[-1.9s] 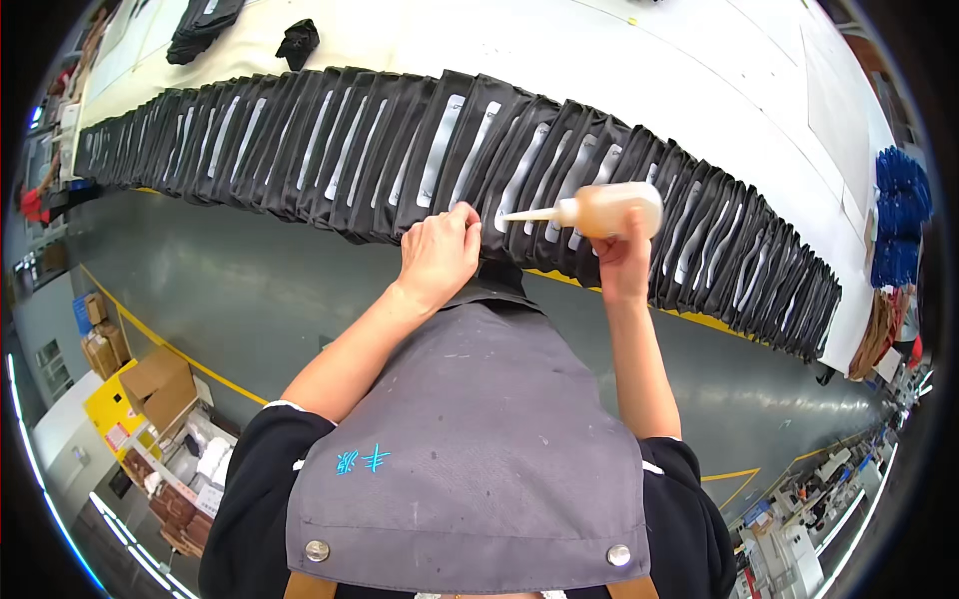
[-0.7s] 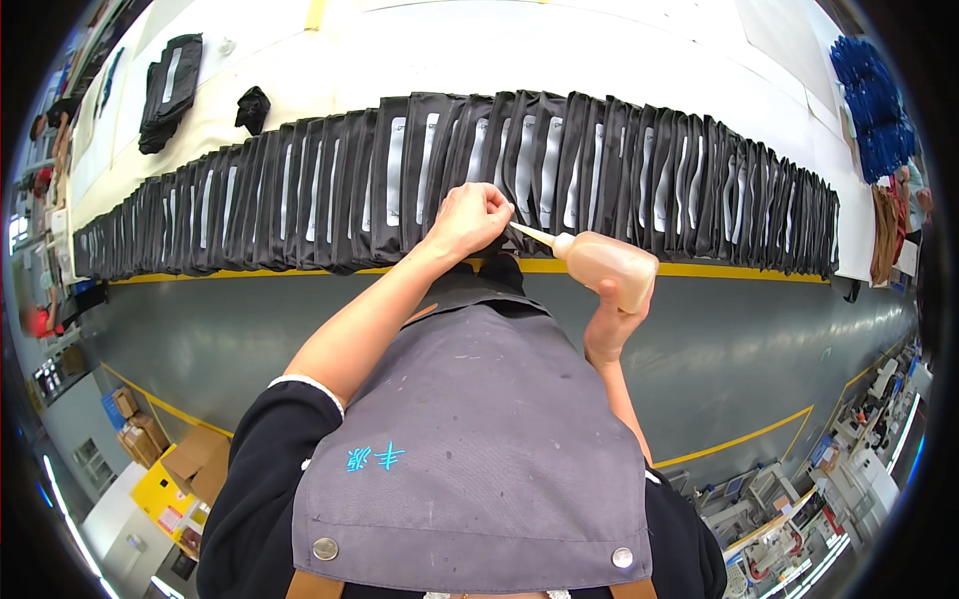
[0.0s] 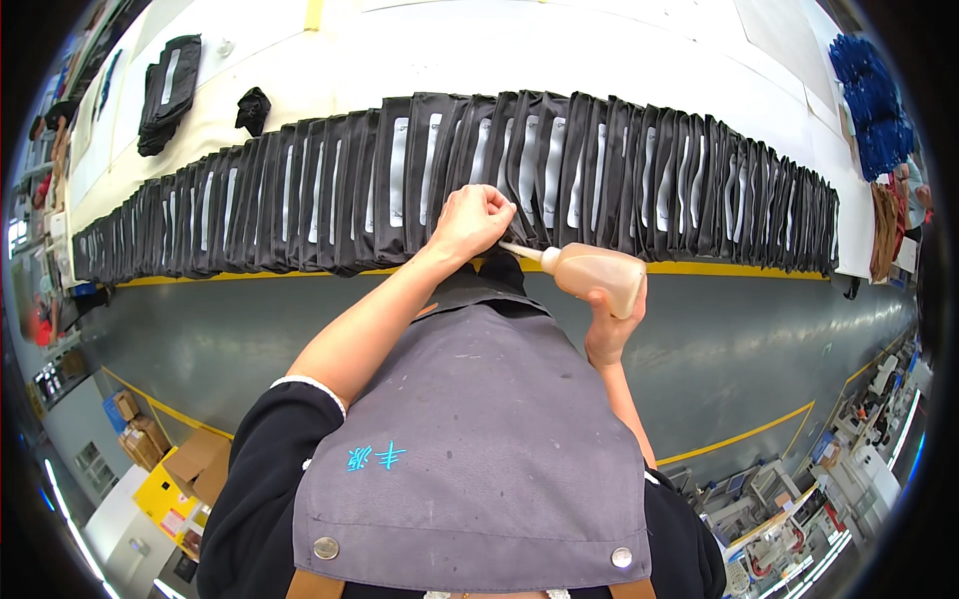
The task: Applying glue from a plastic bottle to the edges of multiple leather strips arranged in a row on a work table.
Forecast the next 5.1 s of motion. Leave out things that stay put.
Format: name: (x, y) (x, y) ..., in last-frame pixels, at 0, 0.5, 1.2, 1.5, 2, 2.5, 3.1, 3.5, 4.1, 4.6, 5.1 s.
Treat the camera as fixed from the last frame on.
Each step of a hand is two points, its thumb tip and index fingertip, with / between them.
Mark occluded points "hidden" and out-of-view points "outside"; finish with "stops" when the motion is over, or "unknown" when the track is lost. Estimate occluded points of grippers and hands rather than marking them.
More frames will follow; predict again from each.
plastic glue bottle: (595, 274) (632, 152) (590, 109) (585, 120) (572, 168) (618, 168) (655, 212) (631, 256) (619, 263) (641, 144) (612, 105)
left hand: (509, 208)/(499, 211) (479, 237)/(473, 238) (475, 239)/(470, 240) (476, 240)/(471, 242) (475, 237)/(470, 238) (488, 231)/(479, 228) (524, 223)/(517, 225) (526, 206)/(518, 208) (525, 201)/(515, 203) (497, 233)/(490, 235) (494, 236)/(489, 236)
right hand: (598, 291)/(618, 264) (651, 160)/(640, 151) (604, 102)/(605, 101) (596, 114)/(597, 113) (582, 163)/(581, 157) (644, 169)/(621, 162) (685, 218)/(662, 203) (640, 270)/(648, 246) (626, 278)/(635, 254) (654, 149)/(648, 140) (626, 99)/(623, 98)

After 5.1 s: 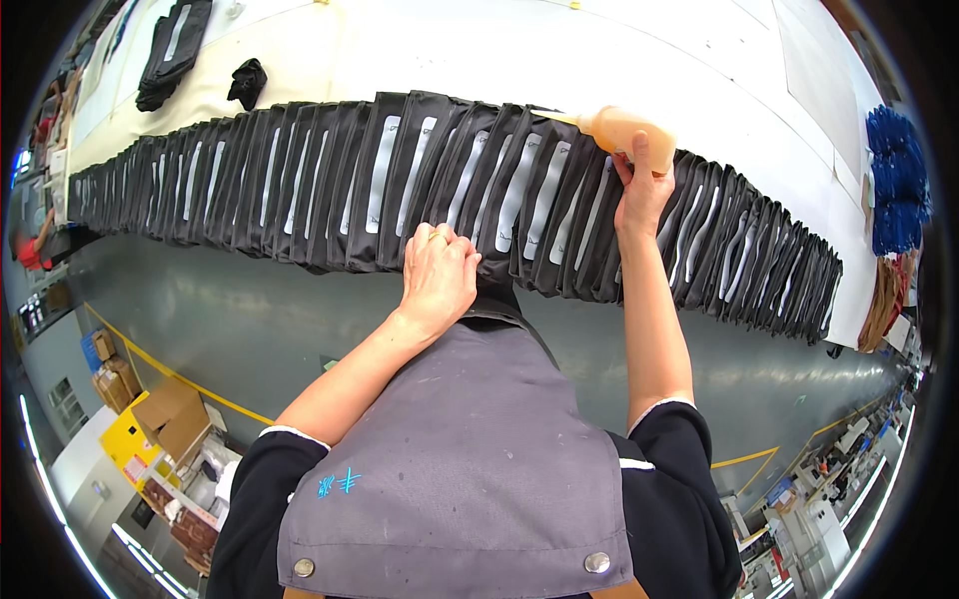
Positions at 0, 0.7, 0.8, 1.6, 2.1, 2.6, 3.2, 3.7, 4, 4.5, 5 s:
plastic glue bottle: (628, 136) (608, 162) (603, 168) (588, 192) (619, 221) (678, 273) (630, 332) (613, 332) (670, 295) (663, 161) (650, 140)
left hand: (473, 255)/(468, 255) (475, 256)/(468, 256) (474, 255)/(467, 256) (472, 253)/(467, 254) (475, 252)/(468, 254) (539, 273)/(533, 263) (549, 242)/(535, 244) (546, 240)/(534, 241) (531, 248)/(520, 245) (499, 257)/(493, 257) (501, 258)/(495, 257)
right hand: (644, 135)/(642, 131) (620, 160)/(619, 154) (616, 165)/(614, 160) (600, 190)/(599, 179) (642, 222)/(625, 209) (707, 294)/(683, 264) (631, 351)/(651, 326) (614, 354)/(640, 323) (690, 315)/(680, 282) (677, 166)/(674, 156) (663, 137)/(660, 133)

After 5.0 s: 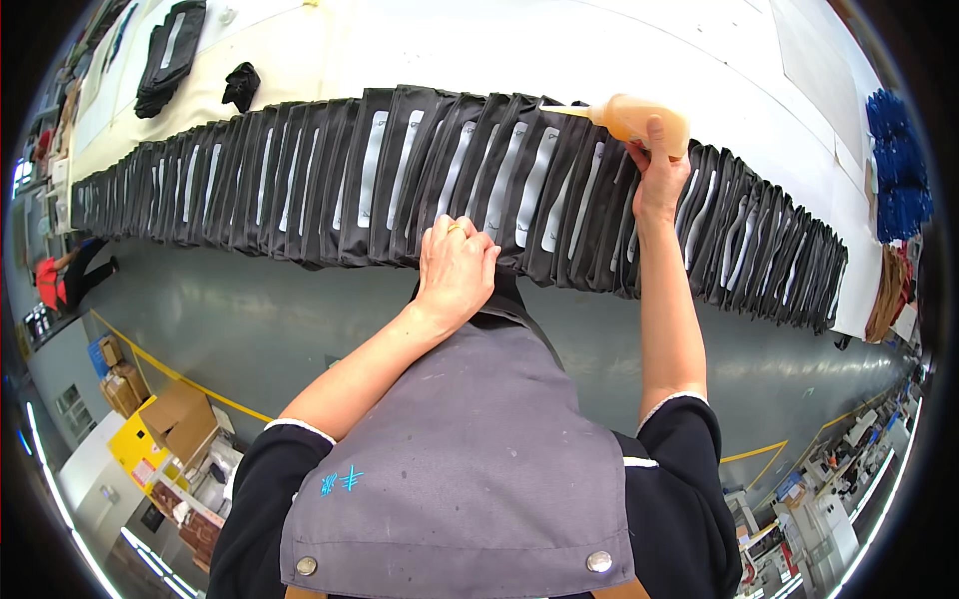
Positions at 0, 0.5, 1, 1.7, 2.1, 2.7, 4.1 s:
plastic glue bottle: (641, 124) (622, 148) (604, 191) (726, 250) (679, 298) (640, 328) (675, 144)
left hand: (493, 249)/(487, 248) (493, 248)/(487, 248) (491, 247)/(485, 248) (533, 264)/(524, 257) (556, 248)/(547, 246) (567, 241)/(558, 238) (519, 256)/(508, 261)
right hand: (654, 121)/(652, 117) (635, 143)/(631, 140) (618, 187)/(611, 181) (738, 266)/(719, 232) (701, 319)/(691, 288) (639, 344)/(662, 320) (689, 146)/(688, 139)

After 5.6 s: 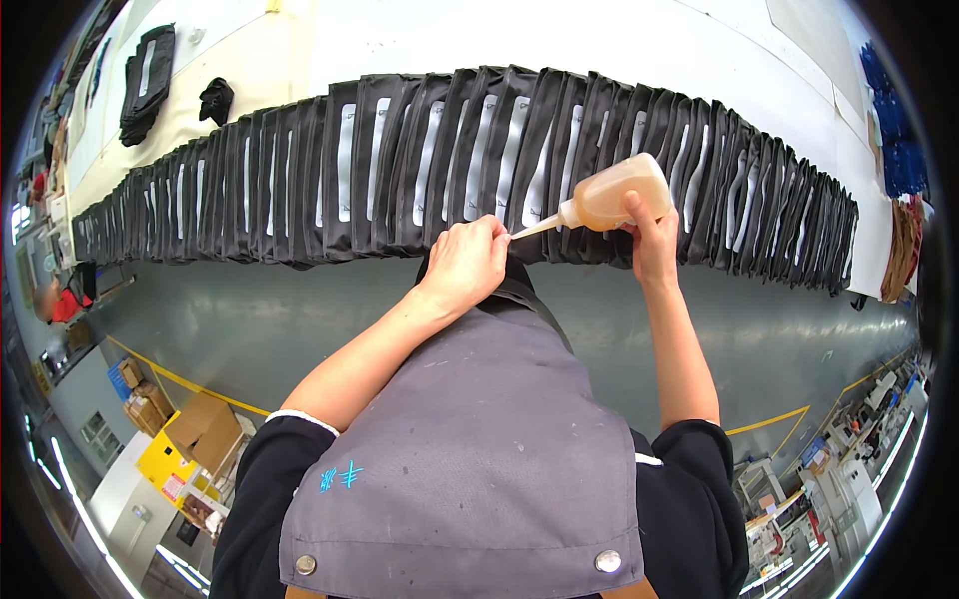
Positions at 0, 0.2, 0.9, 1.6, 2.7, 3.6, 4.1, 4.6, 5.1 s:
plastic glue bottle: (617, 195) (696, 197) (687, 293) (659, 312) (682, 113) (672, 115) (663, 123) (646, 168) (643, 199)
left hand: (502, 235)/(495, 240) (502, 237)/(495, 228) (573, 226)/(563, 225) (579, 217)/(569, 218) (532, 240)/(524, 247) stops
right hand: (633, 193)/(627, 179) (725, 210)/(699, 187) (705, 317)/(704, 283) (659, 336)/(679, 304) (698, 116)/(692, 107) (687, 116)/(684, 109) (677, 121)/(670, 116) (660, 167)/(652, 155) (659, 200)/(651, 184)

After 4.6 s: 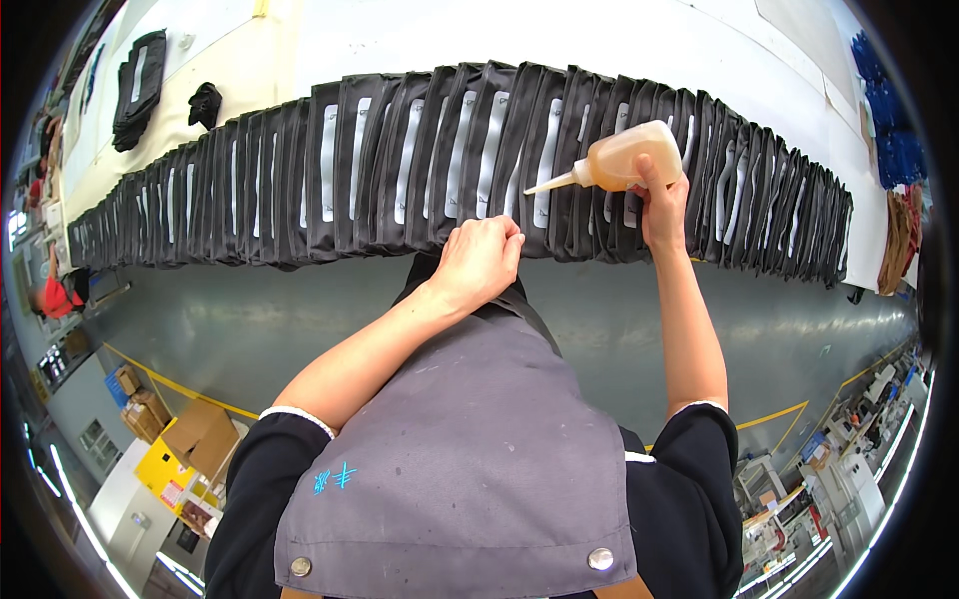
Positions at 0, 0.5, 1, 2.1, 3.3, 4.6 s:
plastic glue bottle: (629, 159) (627, 191) (718, 231) (586, 316) (667, 281) hidden
crumpled black rag: (204, 103) (204, 103) (204, 103) (240, 126) (503, 411) (153, 56)
left hand: (516, 234)/(510, 245) (510, 232)/(508, 243) (324, 159)/(315, 150) (287, 133)/(272, 96) (530, 357)/(523, 322) (266, 61)/(245, 61)
right hand: (644, 157)/(636, 146) (643, 190)/(635, 175) (729, 237)/(708, 201) (622, 330)/(575, 288) (692, 297)/(678, 255) unknown

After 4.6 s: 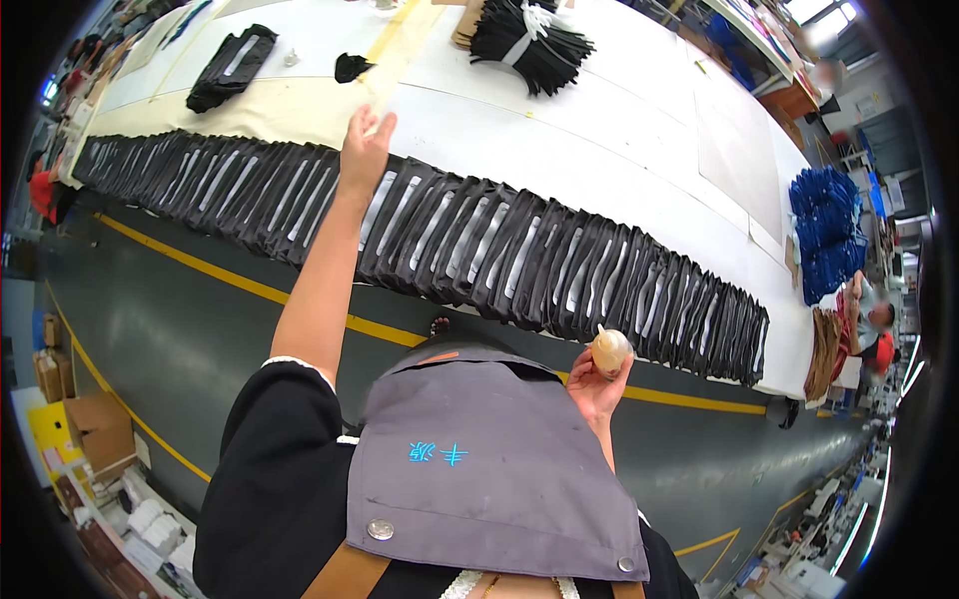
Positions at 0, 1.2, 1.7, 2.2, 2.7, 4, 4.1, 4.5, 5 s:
plastic glue bottle: hidden (626, 333) (629, 335) (607, 346) (607, 347) (657, 306) (654, 286) (623, 234) (615, 232)
left hand: (392, 117)/(367, 107) (519, 311)/(516, 307) (538, 294)/(530, 291) (543, 293)/(534, 293) (544, 292)/(535, 292) (524, 299)/(516, 298) (517, 302)/(509, 302) (505, 302)/(501, 304) (505, 303)/(501, 305)

